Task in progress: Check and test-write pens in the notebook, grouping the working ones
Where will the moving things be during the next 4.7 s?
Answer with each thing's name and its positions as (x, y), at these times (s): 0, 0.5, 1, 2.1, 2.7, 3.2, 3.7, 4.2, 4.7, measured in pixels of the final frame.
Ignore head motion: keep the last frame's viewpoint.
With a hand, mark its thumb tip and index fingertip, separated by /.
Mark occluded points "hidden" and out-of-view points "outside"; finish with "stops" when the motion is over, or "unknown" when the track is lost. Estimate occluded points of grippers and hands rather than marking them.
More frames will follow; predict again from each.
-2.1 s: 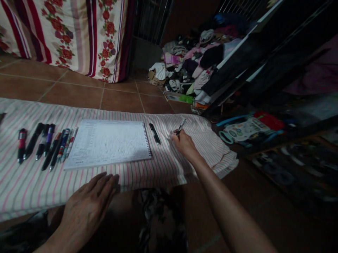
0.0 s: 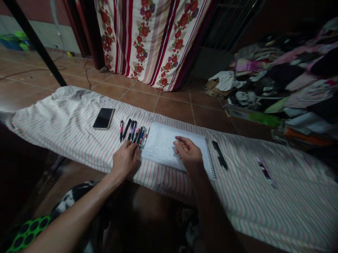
black pen (barrel): (127, 129) (127, 129) (127, 129) (127, 129) (127, 128) (134, 124) (167, 133) (160, 140) (168, 143)
left hand: (138, 149)/(139, 147) (132, 145)/(132, 146) (134, 146)/(132, 147) (125, 138)/(122, 137) (125, 137)/(123, 136) (134, 132)/(132, 135) (163, 143)/(160, 143) (170, 142)/(168, 140) (177, 146)/(174, 142)
right hand: (177, 141)/(176, 139) (159, 143)/(156, 140) (159, 143)/(155, 140) (160, 143)/(157, 141) (160, 144)/(156, 143) (159, 142)/(155, 141) (165, 139)/(162, 139) (176, 143)/(171, 143) (189, 146)/(184, 146)

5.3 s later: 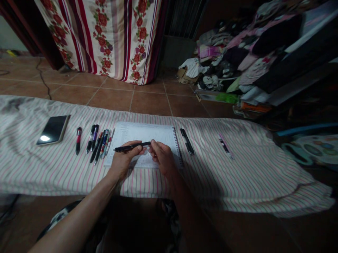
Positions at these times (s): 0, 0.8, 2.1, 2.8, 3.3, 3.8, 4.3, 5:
black pen (barrel): (133, 146) (131, 145) (127, 144) (125, 144) (121, 143) (121, 142) (120, 143) (122, 144)
small pen tip cone: hidden hidden hidden hidden (141, 141) (141, 142) (149, 140) (152, 144)
left hand: (143, 147)/(141, 142) (140, 143)/(138, 141) (135, 143)/(133, 143) (134, 143)/(132, 141) (131, 141)/(129, 140) (130, 141)/(128, 140) (128, 141)/(126, 141) (132, 142)/(129, 142)
right hand: (151, 140)/(149, 147) (151, 139)/(149, 146) (145, 140)/(143, 149) (144, 139)/(141, 148) (143, 143)/(141, 140) (144, 142)/(143, 139) (149, 140)/(149, 139) (153, 143)/(150, 142)

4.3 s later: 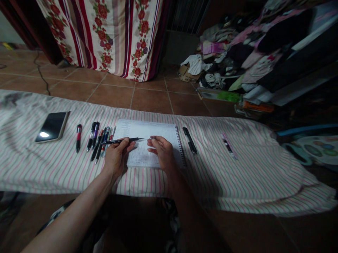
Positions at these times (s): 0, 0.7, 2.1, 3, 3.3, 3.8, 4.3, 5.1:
black pen (barrel): (121, 141) (124, 142) (134, 143) stops
thin pen ink refill: (142, 138) (144, 142) (150, 150) stops
small pen tip cone: (152, 138) (154, 143) hidden hidden (158, 138) (163, 142) (164, 145) (165, 150)
left hand: (130, 139)/(128, 140) (135, 141)/(131, 141) (144, 146)/(146, 142) (147, 145)/(147, 145) (141, 144)/(144, 142) (135, 146)/(140, 141) stops
right hand: (152, 139)/(152, 138) (155, 142)/(153, 141) (151, 143)/(149, 141) (150, 145)/(147, 143) (160, 140)/(157, 139) (165, 142)/(163, 139) (164, 142)/(162, 137) (168, 148)/(166, 145)

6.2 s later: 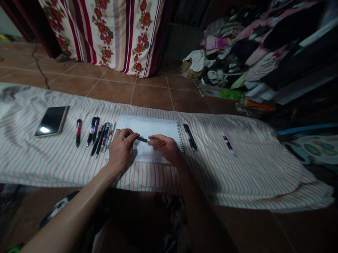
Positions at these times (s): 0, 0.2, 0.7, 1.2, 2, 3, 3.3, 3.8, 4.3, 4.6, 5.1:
black pen (barrel): (133, 136) (132, 137) (123, 138) (116, 140) (131, 147) (141, 132) (140, 132) (129, 135) (132, 136) (132, 137) (127, 137)
thin pen ink refill: (150, 142) (152, 142) (155, 142) (157, 136) (141, 140) (135, 154) (134, 156) (136, 151) (138, 151) hidden hidden
left hand: (133, 140)/(140, 135) (132, 140)/(139, 136) (123, 140)/(130, 136) (118, 142)/(122, 136) (134, 148)/(136, 144) (134, 147)/(134, 145) (134, 153)/(137, 150) (135, 142)/(133, 142) (135, 142)/(133, 140) (129, 137)/(130, 138) (126, 137)/(126, 138)
right hand: (150, 142)/(148, 140) (150, 143)/(148, 144) (160, 142)/(157, 143) (163, 139)/(161, 139) (149, 144)/(147, 138) (149, 137)/(147, 137) (149, 137)/(147, 137) (140, 143)/(139, 140) (142, 142)/(140, 138) (137, 143)/(134, 140) (130, 146)/(125, 137)

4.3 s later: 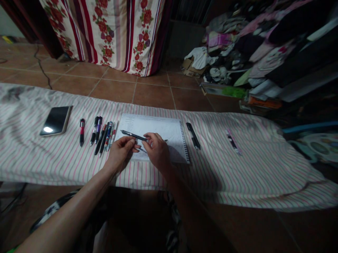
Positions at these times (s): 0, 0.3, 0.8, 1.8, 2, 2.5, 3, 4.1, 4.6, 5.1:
black pen (barrel): (135, 136) (135, 136) (130, 136) (123, 135) (124, 135) (128, 137) (129, 137) (116, 126) (116, 127) (122, 131)
thin pen ink refill: (141, 150) hidden hidden (137, 147) (137, 148) (143, 142) (141, 143) (141, 144) (141, 142) (145, 139)
left hand: (138, 141)/(136, 140) (132, 137)/(133, 138) (129, 136)/(129, 137) (121, 135)/(123, 126) (122, 135)/(125, 128) (125, 135)/(128, 130) (127, 137)/(131, 132) (118, 134)/(119, 129) (120, 134)/(119, 131) (128, 137)/(124, 132)
right hand: (145, 141)/(143, 137) (140, 142)/(137, 139) (133, 145)/(128, 136) (136, 149)/(138, 145) (135, 150)/(137, 145) (142, 142)/(141, 141) (140, 144)/(141, 139) (146, 139)/(144, 140) (141, 145)/(143, 144) (147, 140)/(147, 141)

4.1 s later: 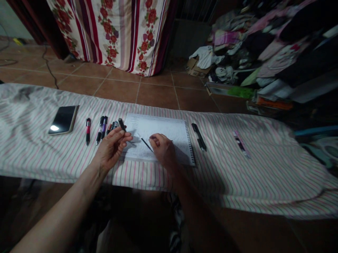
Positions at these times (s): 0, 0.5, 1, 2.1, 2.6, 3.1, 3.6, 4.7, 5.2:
black pen (barrel): (122, 126) (122, 127) (127, 131) (137, 140) (137, 139) (140, 133) (141, 133) (136, 132) (126, 129)
left hand: (123, 134)/(124, 128) (125, 134)/(124, 131) (134, 137)/(129, 132) (143, 142)/(141, 139) (143, 143)/(141, 138) (145, 142)/(146, 136) (144, 146)/(150, 142) (142, 142)/(144, 137) (134, 135)/(132, 130)
right hand: (151, 140)/(149, 140) (145, 145)/(148, 144) (152, 140)/(151, 141) (159, 139)/(156, 143) (158, 141)/(155, 147) (155, 141)/(149, 147) (154, 141)/(149, 146) (151, 141)/(148, 146) (151, 146)/(151, 145)

